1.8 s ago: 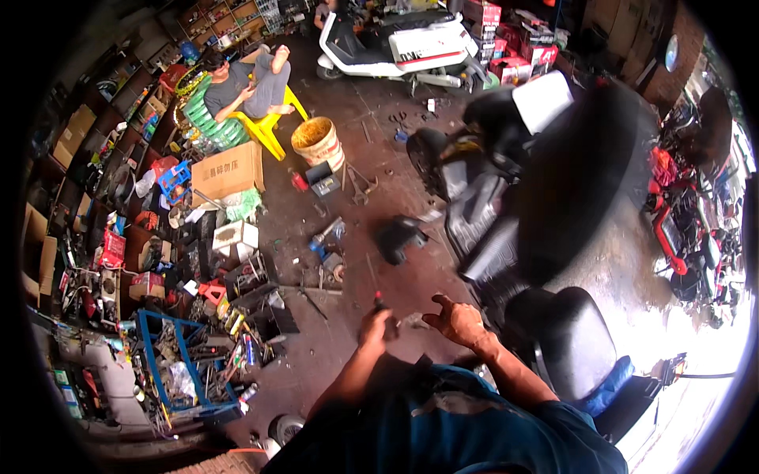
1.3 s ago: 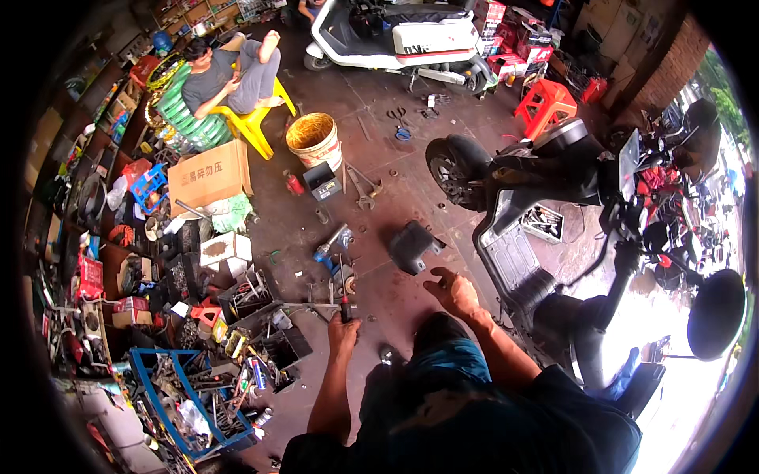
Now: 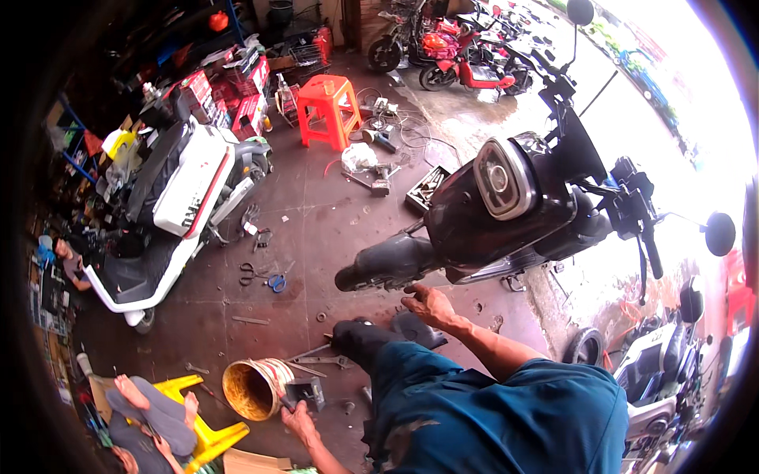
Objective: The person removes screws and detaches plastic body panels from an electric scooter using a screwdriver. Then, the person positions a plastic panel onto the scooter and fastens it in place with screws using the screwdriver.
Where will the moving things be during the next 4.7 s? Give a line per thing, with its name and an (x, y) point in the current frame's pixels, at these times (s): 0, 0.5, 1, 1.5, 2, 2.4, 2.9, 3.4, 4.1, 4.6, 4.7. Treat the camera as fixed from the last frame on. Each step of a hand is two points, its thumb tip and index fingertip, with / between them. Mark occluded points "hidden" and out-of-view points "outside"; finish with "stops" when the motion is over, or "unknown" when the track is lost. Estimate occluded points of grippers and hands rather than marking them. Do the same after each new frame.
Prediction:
red and black screwdriver: (282, 401) (239, 356) (210, 292) (253, 170) (332, 148) (370, 125) (381, 95) (420, 95) (500, 107) (555, 142) (558, 146)
left hand: (302, 401)/(295, 401) (254, 371)/(250, 367) (213, 306)/(209, 301) (245, 186)/(245, 182) (320, 155)/(320, 152) (361, 130)/(361, 128) (374, 100)/(374, 96) (412, 99)/(414, 100) (492, 107)/(492, 107) (545, 133)/(547, 134) (548, 135)/(550, 137)
right hand: (407, 301)/(411, 291) (340, 234)/(349, 231) (347, 229)/(359, 231) (384, 213)/(393, 220) (452, 167)/(461, 174) (461, 177)/(468, 186) (477, 125)/(485, 135) (509, 120)/(515, 133) (582, 144)/(585, 153) (546, 175)/(546, 184) (539, 173)/(540, 182)

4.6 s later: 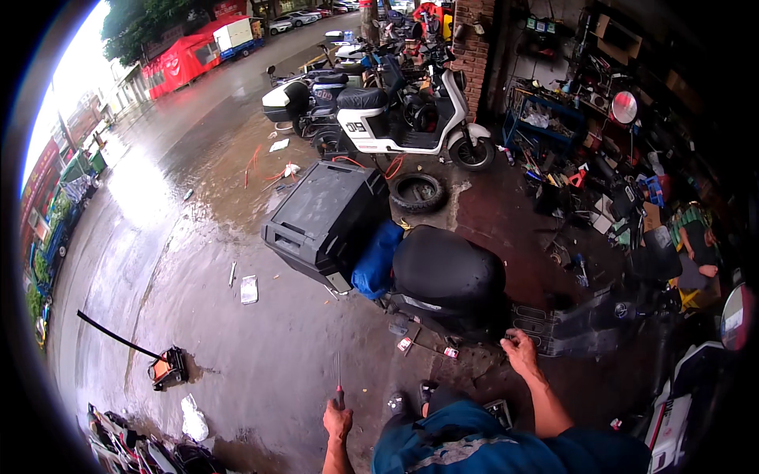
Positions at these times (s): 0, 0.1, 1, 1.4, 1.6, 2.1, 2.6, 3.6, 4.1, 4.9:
red and black screwdriver: (339, 389) (341, 381) (336, 397) (405, 403) (427, 407) (430, 407) (438, 408) (438, 397) (464, 382) (495, 375)
left hand: (349, 411)/(339, 407) (347, 405)/(338, 399) (332, 416)/(333, 399) (398, 420)/(395, 412) (419, 422)/(419, 409) (423, 420)/(422, 410) (428, 423)/(432, 409) (435, 411)/(432, 403) (458, 397)/(456, 386) (478, 390)/(485, 372)
right hand: (504, 341)/(508, 332) (504, 349)/(509, 340) (481, 401)/(487, 394) (483, 419)/(486, 417) (478, 404)/(481, 404) (500, 357)/(502, 356) (513, 304)/(512, 303) (509, 314)/(508, 314) (520, 357)/(515, 358) (555, 355)/(549, 354)

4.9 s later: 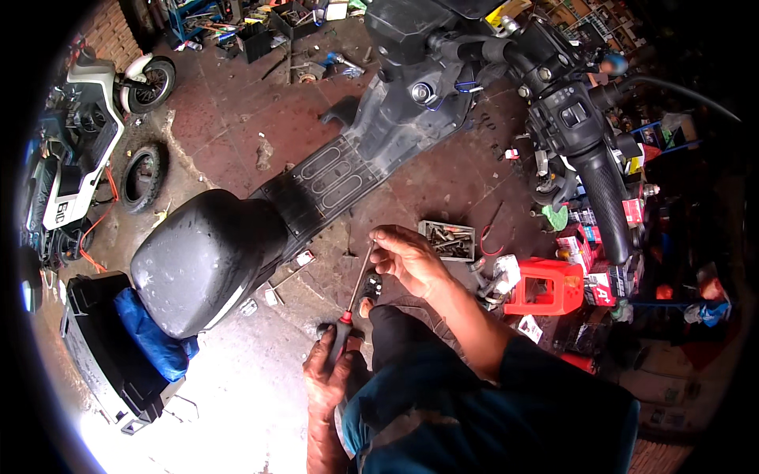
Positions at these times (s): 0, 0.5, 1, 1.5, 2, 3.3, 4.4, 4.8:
red and black screwdriver: (346, 318) (371, 277) (375, 264) (378, 235) (356, 210) (384, 168) (392, 109) (398, 108)
small silver screw: (375, 244) (411, 202) (425, 190) (431, 144) (415, 117) (426, 83) hidden hidden
left hand: (350, 354)/(333, 328) (363, 320)/(351, 290) (355, 312)/(348, 277) (363, 283)/(356, 250) (341, 259)/(329, 224) (358, 214)/(353, 180) (369, 173)/(389, 122) (392, 129)/(385, 113)
right hand: (384, 233)/(376, 234) (421, 196)/(411, 197) (434, 182)/(425, 184) (442, 143)/(420, 144) (435, 105)/(512, 96) (476, 84)/(512, 69) (474, 92)/(492, 77) (475, 102)/(485, 97)

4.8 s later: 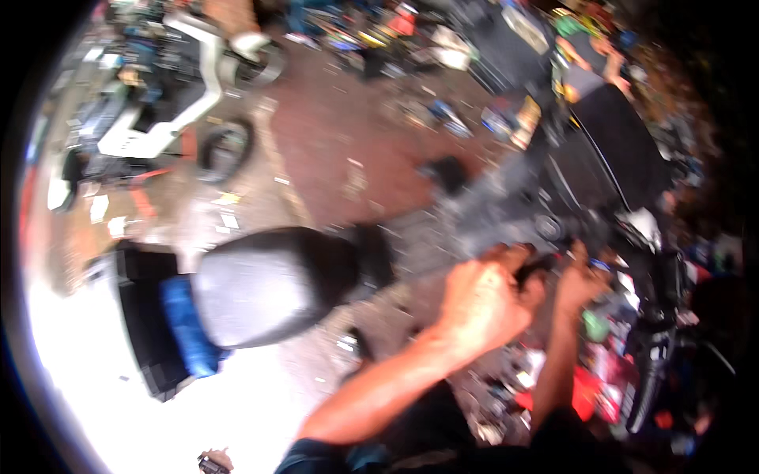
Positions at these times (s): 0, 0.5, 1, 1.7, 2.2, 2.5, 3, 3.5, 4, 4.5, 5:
red and black screwdriver: (540, 262) (505, 261) (510, 254) (516, 247) (514, 266) (509, 247) (511, 245) (514, 248) (511, 245) (510, 254) (506, 244)
left hand: (529, 282)/(525, 259) (509, 263)/(481, 257) (494, 255)/(480, 240) (489, 260)/(471, 241) (495, 269)/(487, 253) (490, 267)/(490, 261) (493, 267)/(491, 242) (488, 256)/(485, 248) (481, 255)/(482, 257) (497, 265)/(497, 267) (478, 271)/(480, 250)
right hand: (582, 241)/(590, 238) (554, 226)/(564, 223) (539, 216)/(550, 210) (534, 225)/(541, 231) (534, 227)/(545, 226) (531, 231)/(544, 231) (532, 233)/(554, 244) (532, 235)/(546, 237) (546, 236)/(560, 238) (547, 238)/(561, 243) (576, 249)/(576, 257)

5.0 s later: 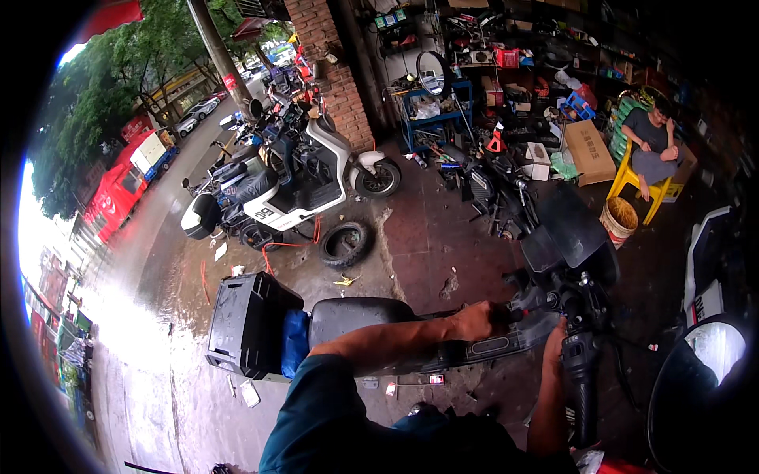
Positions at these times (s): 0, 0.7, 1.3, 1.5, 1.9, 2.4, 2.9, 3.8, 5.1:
red and black screwdriver: (523, 313) (513, 305) (501, 302) (466, 336) (462, 367) (490, 318) (488, 319) (492, 320) (473, 320)
left hand: (500, 328)/(506, 317) (491, 318)/(497, 308) (476, 317)/(474, 311) (447, 351)/(447, 345) (458, 384)/(454, 379) (492, 332)/(489, 330) (499, 329)/(495, 331) (501, 331)/(497, 333) (473, 339)/(463, 326)
right hand: (575, 315)/(578, 322) (560, 320)/(574, 321) (572, 303)/(596, 292) (586, 318)/(602, 305) (568, 357)/(562, 360) (566, 330)/(560, 318) (562, 339)/(562, 327) (579, 333)/(581, 318) (515, 336)/(517, 332)

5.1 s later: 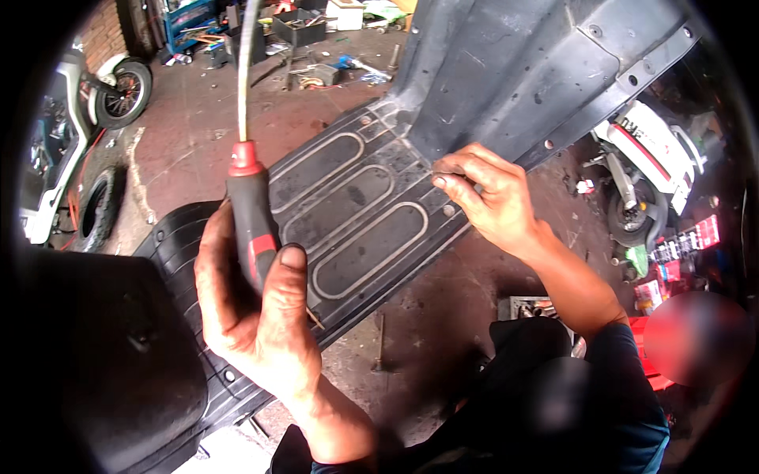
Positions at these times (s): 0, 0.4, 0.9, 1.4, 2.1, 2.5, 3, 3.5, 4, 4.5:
red and black screwdriver: (245, 159) (51, 288) (75, 274) (368, 194) (454, 213) (468, 210) (534, 188) (557, 150) (569, 127) (596, 110)
small silver screw: (259, 212) (259, 212) (380, 159) (568, 108) (615, 103) (608, 111) (636, 93) (681, 94) (684, 95) (706, 101)
left hand: (286, 251)/(217, 215) (134, 391)/(91, 362) (148, 387)/(109, 350) (300, 353)/(242, 282) (346, 354)/(291, 274) (357, 340)/(313, 267) (450, 309)/(398, 255) (469, 252)/(426, 199) (480, 213)/(443, 156) (511, 184)/(481, 125)
right hand: (441, 186)/(440, 171) (310, 207)/(305, 190) (259, 211)/(258, 204) (557, 116)/(534, 100) (617, 108)/(586, 90) (610, 112)/(582, 98) (636, 112)/(600, 86) (585, 70)/(629, 78) (579, 69)/(632, 78) (578, 69)/(631, 78)

